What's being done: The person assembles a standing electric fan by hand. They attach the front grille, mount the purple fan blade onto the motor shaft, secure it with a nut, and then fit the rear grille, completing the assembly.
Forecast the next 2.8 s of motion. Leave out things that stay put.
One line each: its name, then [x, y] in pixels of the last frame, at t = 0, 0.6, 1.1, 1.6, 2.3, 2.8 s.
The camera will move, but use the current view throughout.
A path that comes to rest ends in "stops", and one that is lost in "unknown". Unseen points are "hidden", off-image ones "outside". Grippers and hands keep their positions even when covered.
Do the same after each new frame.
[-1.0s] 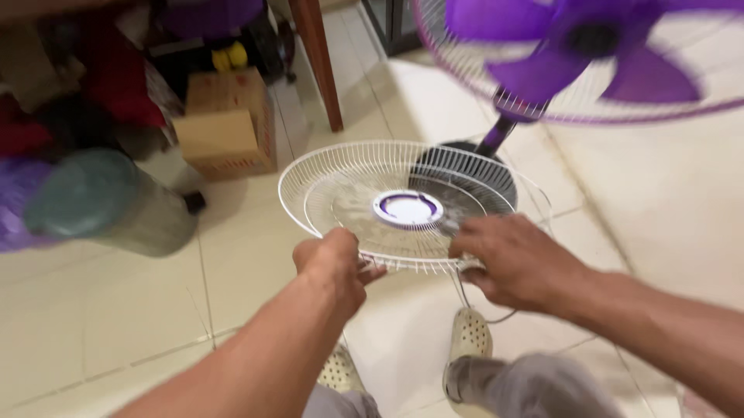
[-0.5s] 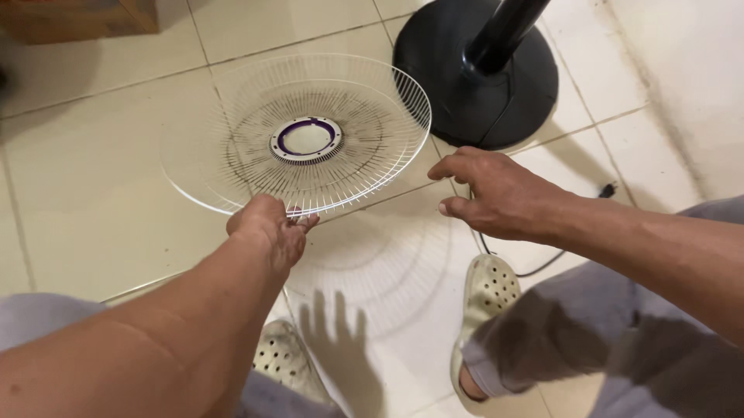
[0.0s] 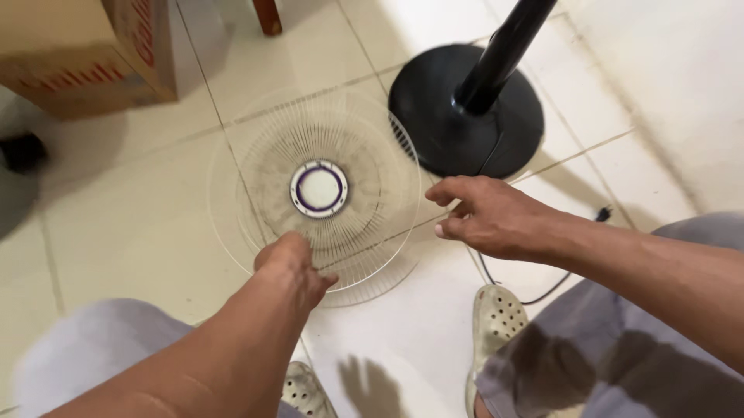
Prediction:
white wire fan grille: [317, 190] [402, 192] stops

